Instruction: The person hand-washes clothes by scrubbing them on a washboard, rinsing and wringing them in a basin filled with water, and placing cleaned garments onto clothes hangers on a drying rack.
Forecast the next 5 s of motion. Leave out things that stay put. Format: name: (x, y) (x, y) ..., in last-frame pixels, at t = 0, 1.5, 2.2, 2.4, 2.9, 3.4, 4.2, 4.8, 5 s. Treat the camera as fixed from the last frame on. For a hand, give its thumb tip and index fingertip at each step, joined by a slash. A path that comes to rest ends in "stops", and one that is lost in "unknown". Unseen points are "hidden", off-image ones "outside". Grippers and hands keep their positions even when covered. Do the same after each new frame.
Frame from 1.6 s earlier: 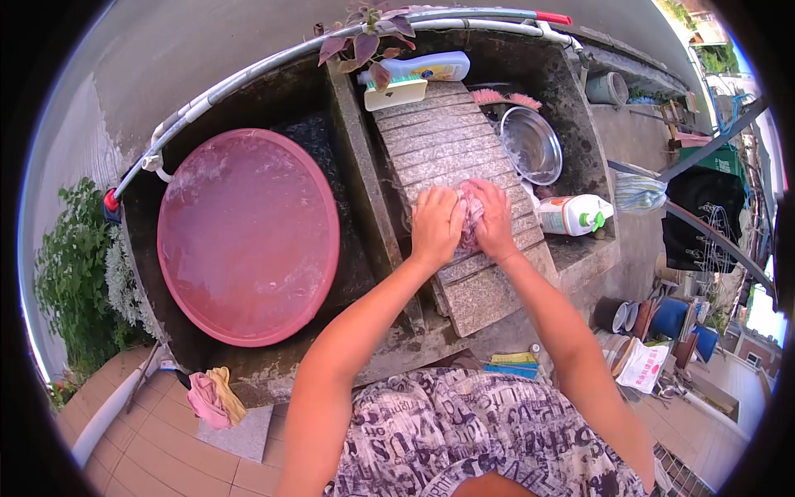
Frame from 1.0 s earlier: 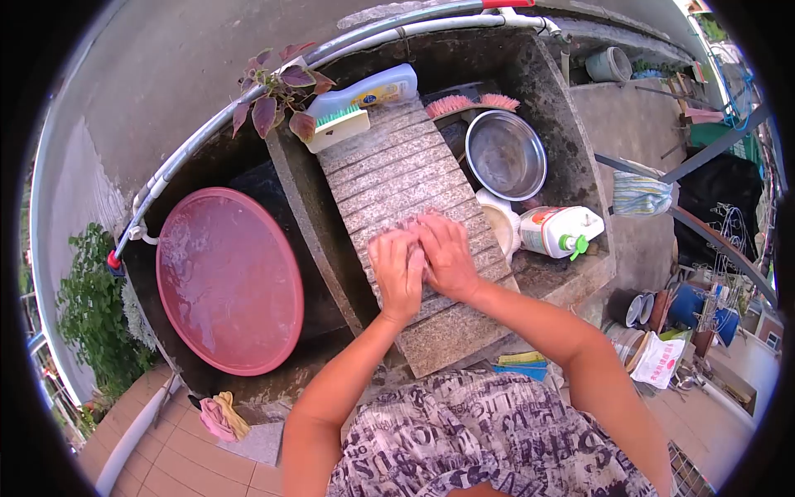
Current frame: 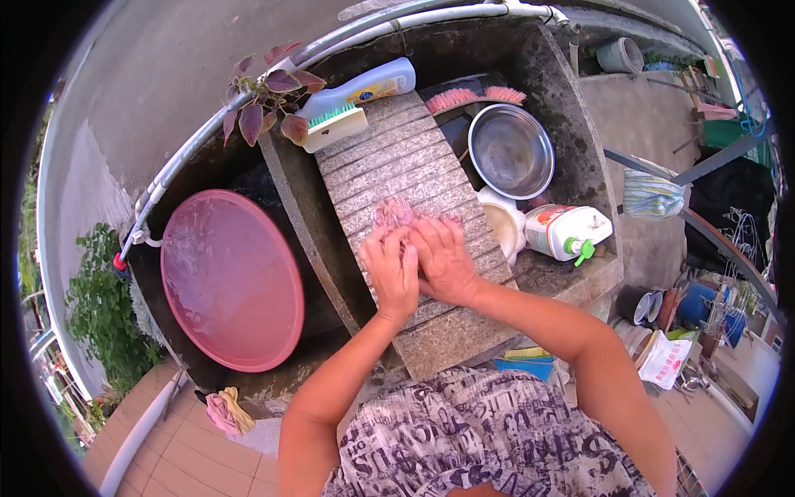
pink patterned garment: (400, 224) (317, 290) (204, 311) (210, 305) (179, 360) (388, 232) (395, 212) (403, 246) (402, 243)
left hand: (403, 222)/(395, 212) (263, 301)/(274, 295) (237, 345)/(224, 340) (239, 345)/(229, 340) (208, 323)/(216, 310) (361, 224)/(369, 224) (411, 234)/(398, 221) (400, 232)/(395, 227) (383, 160)/(376, 160)
right hand: (410, 252)/(413, 233) (306, 219)/(327, 225) (221, 326)/(195, 322) (232, 309)/(215, 300) (187, 362)/(197, 354) (393, 194)/(393, 175) (404, 251)/(407, 216) (403, 255)/(408, 229) (381, 202)/(390, 178)

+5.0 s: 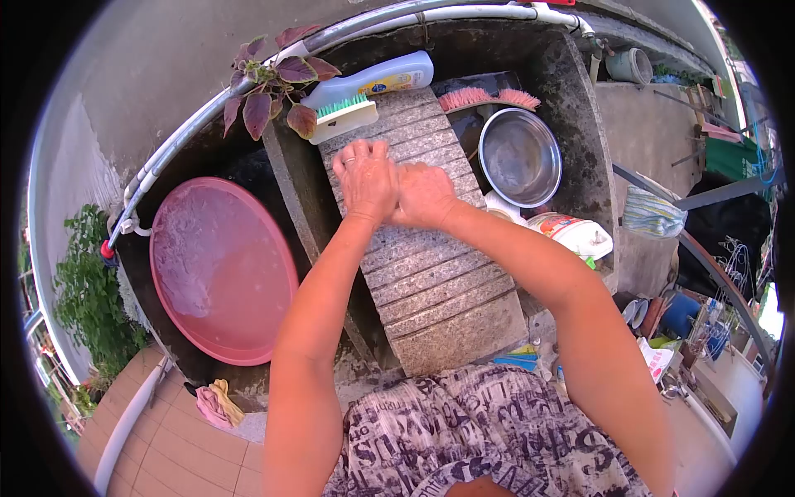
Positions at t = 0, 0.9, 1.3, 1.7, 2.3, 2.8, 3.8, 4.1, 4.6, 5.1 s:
pink patterned garment: (409, 251) (403, 242) (220, 328) (217, 303) (204, 330) (197, 332) (273, 317) (397, 252) (395, 221) (389, 211)
left hand: (394, 160)/(386, 159) (400, 234)/(393, 234) (191, 355)/(190, 346) (236, 341)/(211, 331) (194, 330)/(200, 321) (199, 323)/(201, 311) (250, 291)/(266, 269) (369, 257)/(380, 238) (384, 176)/(372, 168) (384, 166)/(373, 164)
right hand: (389, 205)/(399, 180) (401, 271)/(404, 242) (224, 260)/(229, 254) (231, 302)/(205, 289) (215, 374)/(207, 369) (178, 335)/(183, 325) (261, 343)/(263, 329) (393, 220)/(395, 208) (388, 185)/(394, 170) (384, 179)/(390, 171)

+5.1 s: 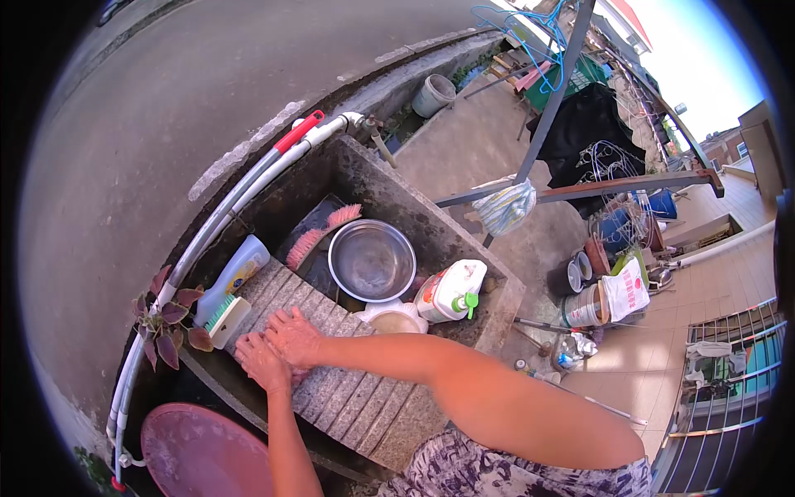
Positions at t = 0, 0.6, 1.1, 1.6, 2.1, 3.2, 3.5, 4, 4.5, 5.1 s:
pink patterned garment: (296, 370) (293, 366) (291, 363) (294, 366) (314, 375) outside (234, 488) outside outside outside
left hand: (271, 341)/(264, 343) (263, 343)/(261, 345) (264, 336)/(261, 337) (266, 335)/(257, 331) (334, 386)/(320, 382) outside outside outside outside outside
right hand: (277, 350)/(278, 341) (271, 351)/(272, 340) (275, 351)/(274, 338) (275, 344)/(273, 331) (336, 397)/(322, 382) (218, 469)/(201, 458) (247, 483)/(233, 475) outside outside outside

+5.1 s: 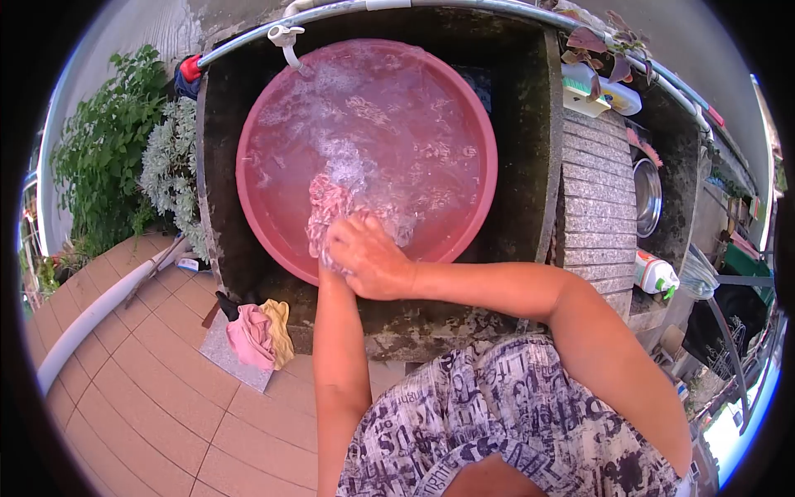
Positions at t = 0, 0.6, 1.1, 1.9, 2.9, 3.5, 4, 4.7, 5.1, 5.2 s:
pink patterned garment: (342, 217) (366, 184) (372, 194) (386, 182) (363, 166) (378, 177) (358, 175) (354, 174) (350, 179) (350, 180)
left hand: (335, 203)/(345, 192) (297, 204)/(296, 194) (297, 208)/(298, 202) (313, 248)/(310, 236) (279, 151)/(288, 149) (314, 192)/(299, 189) (275, 199)/(265, 169) (290, 204)/(274, 174) unknown
right hand: (352, 270)/(342, 257) (423, 213)/(443, 198) (392, 130)/(399, 130) (414, 95)/(425, 95) (390, 69)/(399, 66) (397, 92)/(403, 86) (388, 95)/(363, 97) (379, 101)/(359, 91) unknown

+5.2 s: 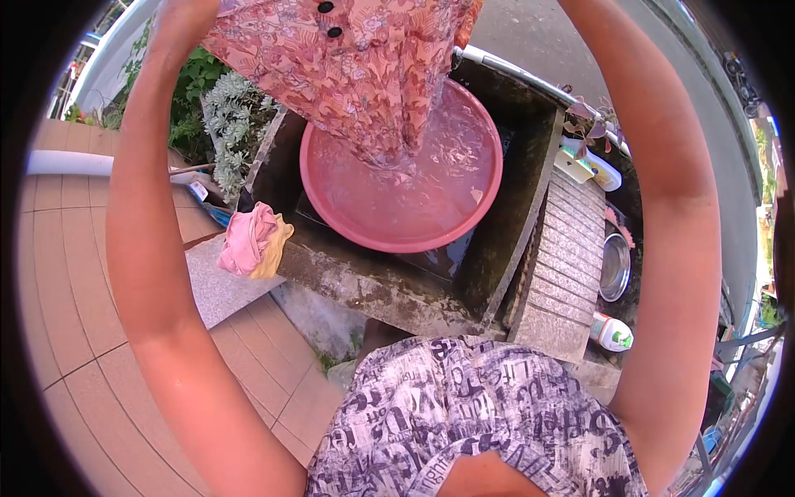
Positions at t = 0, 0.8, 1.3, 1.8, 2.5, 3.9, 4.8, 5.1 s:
pink patterned garment: (396, 152) (392, 148) (391, 160) (391, 122) (386, 171) (353, 165) (380, 168) (397, 165)

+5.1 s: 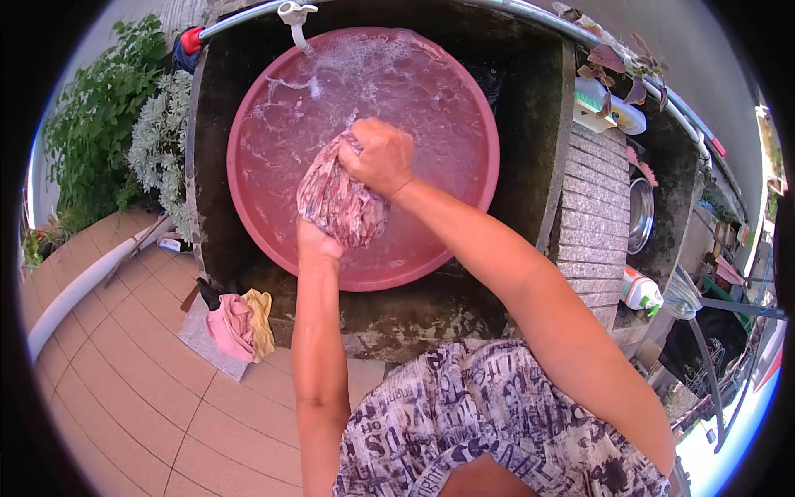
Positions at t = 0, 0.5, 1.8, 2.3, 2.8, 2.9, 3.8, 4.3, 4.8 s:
pink patterned garment: (343, 196) (361, 174) (380, 268) (388, 242) (389, 258) (387, 262) (351, 333) (360, 338) (374, 295)
left hand: (315, 181)/(326, 174) (330, 230)/(331, 223) (355, 251)/(368, 217) (386, 213)/(381, 211) (397, 229)/(395, 224) (386, 225)/(380, 224) (296, 278)/(321, 267) (377, 271)/(371, 315) (408, 258)/(391, 280)
right hand: (346, 149)/(364, 146) (389, 202)/(395, 190) (401, 258)/(416, 208) (398, 264)/(402, 238) (416, 262)/(410, 248) (409, 274)/(401, 250) (360, 381)/(358, 384) (349, 399)/(342, 385) (358, 346)/(352, 333)

